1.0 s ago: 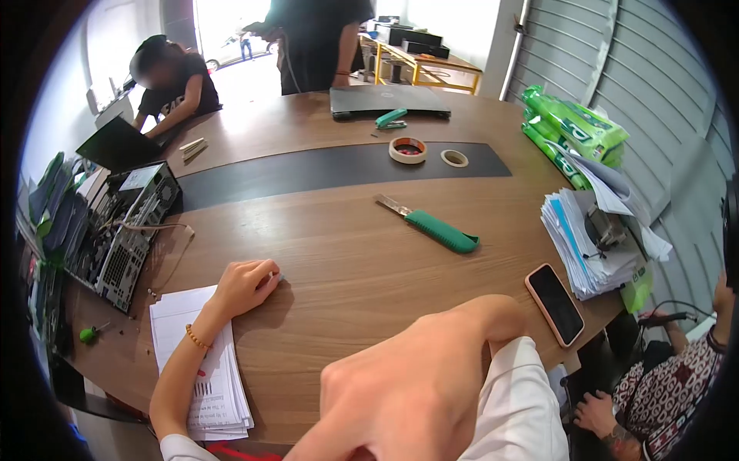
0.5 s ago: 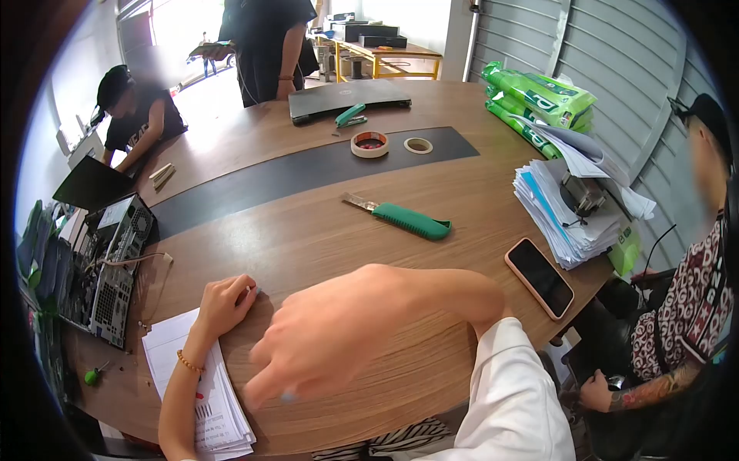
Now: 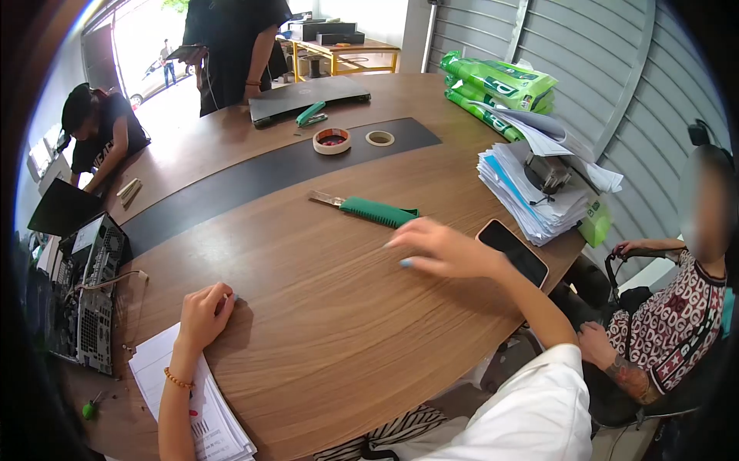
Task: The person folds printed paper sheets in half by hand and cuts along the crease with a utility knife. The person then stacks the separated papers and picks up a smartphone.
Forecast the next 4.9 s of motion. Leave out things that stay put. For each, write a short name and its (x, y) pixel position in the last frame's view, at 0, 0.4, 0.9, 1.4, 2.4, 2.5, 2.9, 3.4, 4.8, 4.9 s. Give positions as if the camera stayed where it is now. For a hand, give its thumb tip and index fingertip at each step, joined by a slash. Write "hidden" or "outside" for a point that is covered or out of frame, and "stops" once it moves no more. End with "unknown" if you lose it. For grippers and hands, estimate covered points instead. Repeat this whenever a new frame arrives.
smartphone in a pink case: (513, 254) (508, 255) (468, 186) (474, 185) (471, 202) (476, 223) (484, 261) (484, 261) (497, 260) (498, 253)
right hand: (411, 268)/(395, 248) (498, 273)/(521, 227) (453, 187)/(466, 181) (485, 174)/(476, 178) (492, 171)/(477, 181) (481, 180)/(476, 200) (474, 196)/(473, 224) (487, 181)/(477, 199) (489, 264)/(512, 223) (492, 256)/(512, 218)

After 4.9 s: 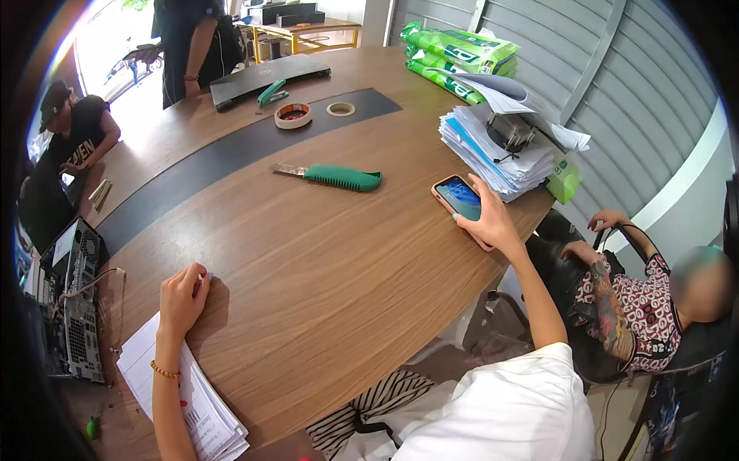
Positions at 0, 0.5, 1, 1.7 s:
curled sheaf of printed paper: (502, 93) (500, 92) (520, 78) outside
right hand: (459, 213)/(476, 175) (513, 86)/(525, 76) (558, 75)/(558, 75) (571, 8)/(552, 2)

